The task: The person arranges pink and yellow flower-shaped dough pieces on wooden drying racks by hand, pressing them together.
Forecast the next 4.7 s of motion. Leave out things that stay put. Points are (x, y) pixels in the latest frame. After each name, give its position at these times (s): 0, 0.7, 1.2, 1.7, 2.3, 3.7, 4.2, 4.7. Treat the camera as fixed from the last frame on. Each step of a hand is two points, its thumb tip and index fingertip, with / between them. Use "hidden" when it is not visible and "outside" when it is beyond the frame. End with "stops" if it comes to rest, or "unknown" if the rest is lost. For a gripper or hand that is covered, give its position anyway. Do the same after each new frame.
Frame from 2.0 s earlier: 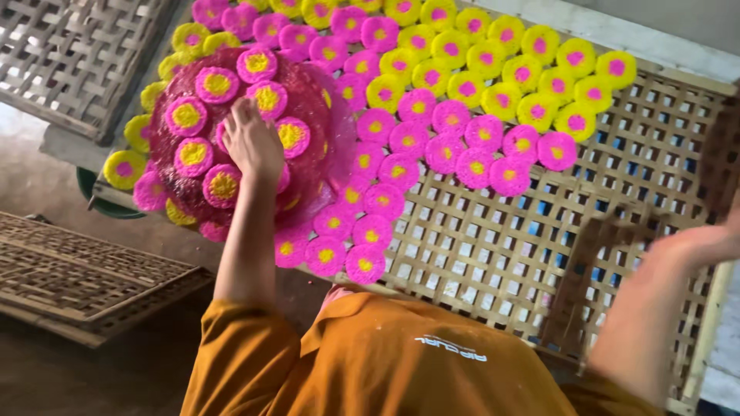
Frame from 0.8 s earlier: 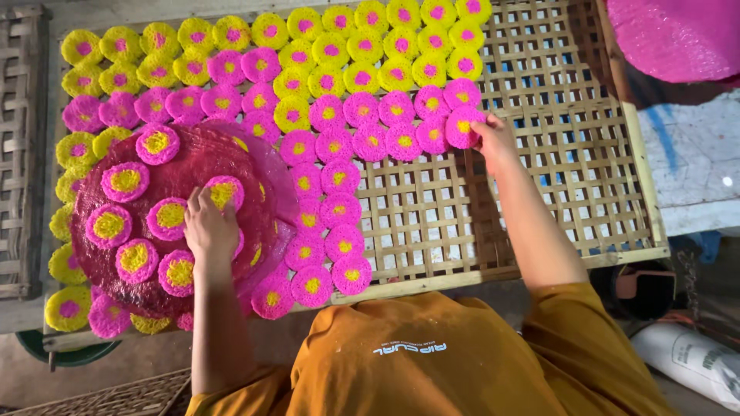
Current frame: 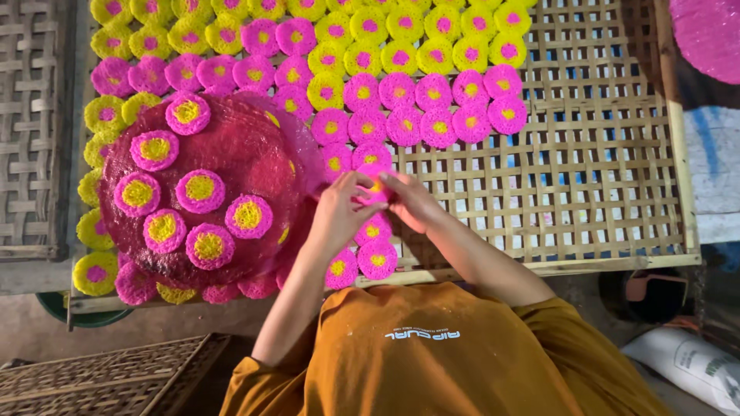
pink dough flower with yellow centre: (372, 188) (382, 162) (366, 156) stops
pink dough flower with yellow centre: (247, 216) (234, 218) (364, 213) (367, 197) (377, 189) stops
pink dough flower with yellow centre: (200, 190) (200, 190) (200, 190) (181, 189) (378, 225) (371, 221) stops
pink dough flower with yellow centre: (209, 246) (209, 246) (209, 246) (209, 246) (209, 246) (405, 238) (383, 256) (389, 260)
pink dough flower with yellow centre: (187, 113) (187, 113) (187, 113) (187, 113) (187, 113) (187, 113) (167, 104) (264, 123)
left hand: (370, 197)/(355, 181) (237, 219)/(229, 206) (230, 196)/(208, 182) (175, 191)/(163, 181) (201, 215)/(178, 193) (394, 234)/(398, 213) (153, 106)/(120, 101) (278, 127)/(268, 122)
right hand: (385, 173)/(374, 172) (397, 163)/(404, 140) (369, 210)/(372, 199) (383, 199)/(389, 177) (390, 222)/(386, 208) (409, 236)/(417, 216) (393, 237)/(396, 220) (353, 191)/(350, 176)

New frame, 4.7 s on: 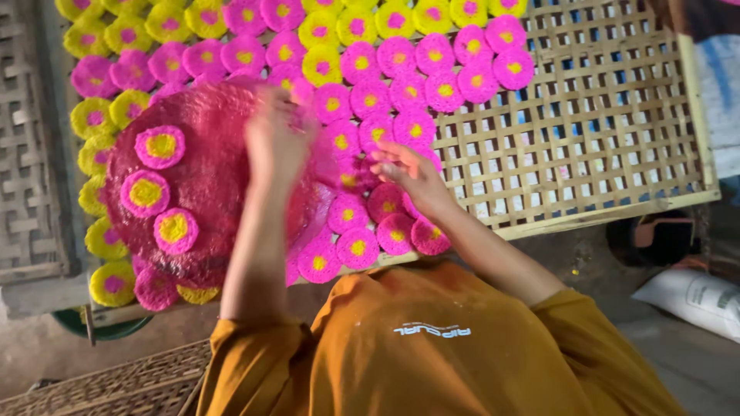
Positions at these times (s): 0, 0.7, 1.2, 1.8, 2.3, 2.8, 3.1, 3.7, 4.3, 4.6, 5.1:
pink dough flower with yellow centre: (295, 104) (450, 125) (457, 115) stops
pink dough flower with yellow centre: (161, 146) (162, 144) (310, 128) (442, 166) (454, 159) (461, 149) stops
pink dough flower with yellow centre: (146, 193) (146, 193) (146, 193) (154, 183) (153, 190) (382, 172) (458, 184) (462, 181) stops
pink dough flower with yellow centre: (175, 230) (175, 230) (175, 230) (175, 230) (175, 230) (175, 230) (175, 230) (150, 231) (424, 216) (478, 214) (470, 215)
dark red round plastic sheet: (210, 185) (210, 185) (210, 185) (210, 185) (210, 185) (210, 185) (210, 185) (210, 185) (210, 185) (232, 174) (233, 168)
left hand: (307, 107)/(297, 103) (173, 146)/(137, 142) (314, 140)/(297, 116) (152, 168)/(115, 163) (150, 195)/(118, 197) (349, 157)/(350, 155) (246, 196)/(213, 178) (144, 247)/(142, 244) (399, 239)/(405, 205) (340, 188)/(311, 153) (303, 169)/(301, 151)
right hand: (392, 165)/(385, 150) (452, 130)/(461, 108) (409, 154)/(403, 141) (449, 167)/(454, 148) (460, 159)/(467, 137) (412, 174)/(398, 166) (463, 185)/(461, 168) (470, 181)/(480, 160) (437, 210)/(427, 200) (485, 211)/(487, 200) (461, 176)/(461, 159)

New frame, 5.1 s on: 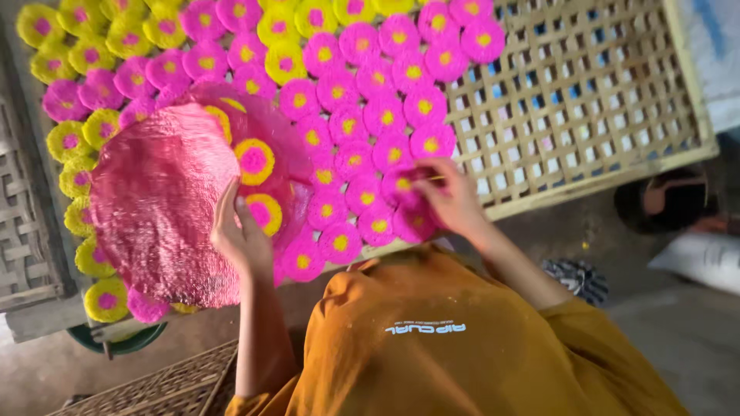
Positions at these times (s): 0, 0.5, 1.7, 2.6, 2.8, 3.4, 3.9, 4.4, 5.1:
dark red round plastic sheet: (168, 206) outside hidden outside outside outside outside stops
translucent red-pink plastic sheet: hidden (183, 203) (183, 203) (183, 203) (169, 205) (247, 175) (339, 134) (324, 141) (324, 141)
yellow dough flower with pink centre: (253, 161) (253, 161) (249, 164) (437, 111) (437, 109) (434, 97) stops
yellow dough flower with pink centre: hidden (193, 139) (193, 139) (193, 139) (193, 139) (193, 139) (193, 139) (193, 139) (443, 113)
yellow dough flower with pink centre: hidden (120, 189) (120, 189) (120, 189) (120, 189) (224, 142) (272, 109) stops
yellow dough flower with pink centre: hidden (132, 233) (132, 233) (132, 233) (132, 233) (221, 187) (256, 153) stops
yellow dough flower with pink centre: hidden (167, 263) (167, 263) (167, 263) (167, 263) (246, 225) (273, 200) stops
left hand: (243, 196)/(240, 178) (359, 154)/(334, 127) (246, 171)/(225, 171) (269, 179)/(231, 168) (246, 176)/(231, 172) (270, 150)/(283, 141) (390, 163)/(374, 147) (366, 116)/(350, 98) (414, 118)/(395, 100)
right hand: (411, 181)/(409, 163) outside unknown

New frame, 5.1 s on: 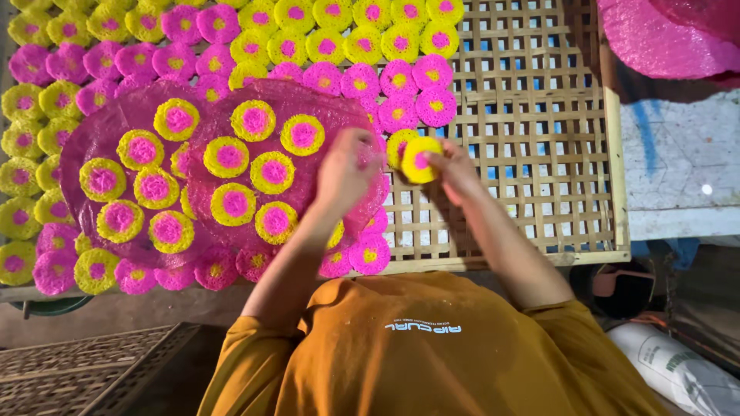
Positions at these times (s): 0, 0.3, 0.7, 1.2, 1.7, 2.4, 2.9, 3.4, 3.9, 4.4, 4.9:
yellow dough flower with pink centre: (421, 159) (446, 144) (447, 148) (433, 131) stops
yellow dough flower with pink centre: (303, 134) (311, 133) (317, 136) (409, 165) (409, 182) (404, 169) stops
yellow dough flower with pink centre: (273, 172) (273, 172) (273, 172) (273, 172) (285, 166) (396, 206) (392, 207) (398, 201) stops
yellow dough flower with pink centre: (332, 233) (332, 233) (332, 233) (332, 233) (332, 233) (332, 233) (332, 220) (403, 243) (397, 245) (404, 242) (404, 242)
yellow dough flower with pink centre: (276, 222) (276, 222) (276, 222) (276, 222) (276, 222) (276, 222) (276, 222) (273, 207) (320, 222) (439, 181) (435, 170)
left hand: (381, 160)/(367, 139) (311, 135)/(296, 107) (312, 135)/(300, 119) (403, 179)/(393, 158) (285, 164)/(271, 146) (329, 221)/(321, 194) (337, 226)/(328, 211) (277, 209)/(265, 180) (325, 227)/(320, 219) (429, 172)/(428, 160) (282, 113)/(255, 93)
right hand: (423, 155)/(421, 145) (448, 140)/(450, 122) (447, 143)/(452, 125) (419, 162)/(409, 157) (412, 184)/(419, 163) (394, 207)/(391, 194) (396, 210)/(406, 189) (404, 239)/(402, 224) (391, 239)/(387, 226) (442, 184)/(449, 172) (446, 168)/(463, 146)

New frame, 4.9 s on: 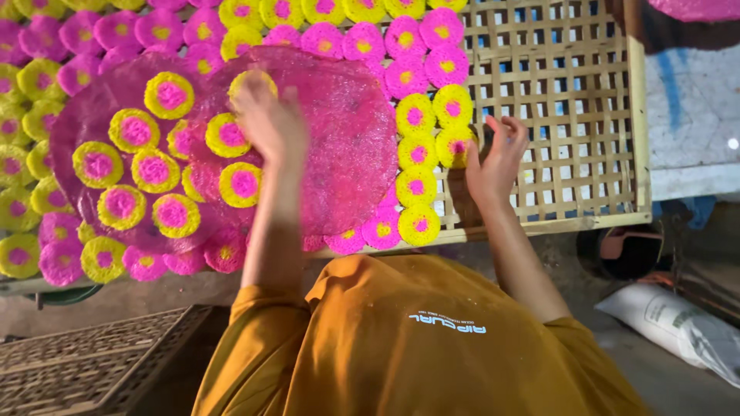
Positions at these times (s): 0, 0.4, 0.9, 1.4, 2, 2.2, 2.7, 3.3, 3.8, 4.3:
translucent red-pink plastic sheet: (295, 141) (295, 141) (295, 141) (295, 141) (295, 141) (295, 141) (295, 141) (376, 135) (347, 110) (372, 87)
yellow dough flower with pink centre: (252, 90) (270, 87) (444, 181) (450, 176) (461, 174) stops
yellow dough flower with pink centre: (228, 135) (228, 135) (228, 135) (238, 130) (370, 127) (436, 155) (463, 216) (436, 241) stops
yellow dough flower with pink centre: (240, 185) (240, 185) (240, 185) (240, 185) (240, 185) (240, 185) (256, 184) (397, 194) (476, 190) (523, 181)
left hand: (291, 93)/(262, 72) (279, 94)/(262, 79) (418, 139)/(414, 118) (247, 139)/(223, 126) (365, 144)/(352, 127) (375, 178)/(362, 149) (247, 186)/(236, 166) (388, 211)/(369, 170) (328, 168)/(304, 125) (351, 132)/(333, 86)
right hand: (468, 144)/(487, 120) (413, 152)/(417, 135) (455, 177)/(451, 162) (457, 172)/(469, 152) (414, 143)/(404, 131) (446, 156)/(444, 137) (458, 223)/(467, 198) (391, 196)/(386, 181) (475, 199)/(480, 188) (507, 188)/(523, 168)

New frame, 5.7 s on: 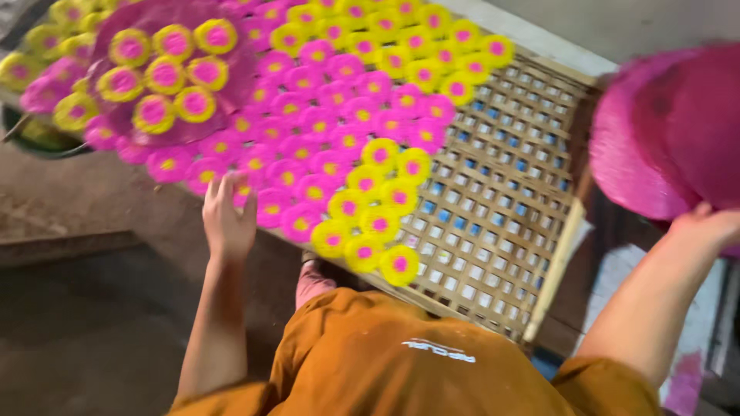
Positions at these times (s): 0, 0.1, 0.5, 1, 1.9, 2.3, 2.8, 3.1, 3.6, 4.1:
translucent purple-pink plastic sheet: (171, 72) (171, 72) (165, 85) (167, 65) (286, 129) stops
yellow dough flower with pink centre: (215, 36) (215, 36) (215, 36) (217, 33) (341, 144) (341, 144) (405, 221) (397, 275) (407, 269) (412, 269)
yellow dough flower with pink centre: (208, 73) (208, 73) (208, 73) (199, 69) (299, 162) (299, 162) (299, 162) (309, 155) (318, 175) (446, 281)
left hand: (254, 192)/(243, 176) (231, 159)/(221, 143) (254, 94)/(232, 73) (254, 77)/(244, 69) (334, 203)/(344, 189) (331, 140)/(330, 121) (377, 223)/(383, 202) (316, 177)/(326, 151) (314, 183)/(322, 168) (298, 176)/(296, 138)

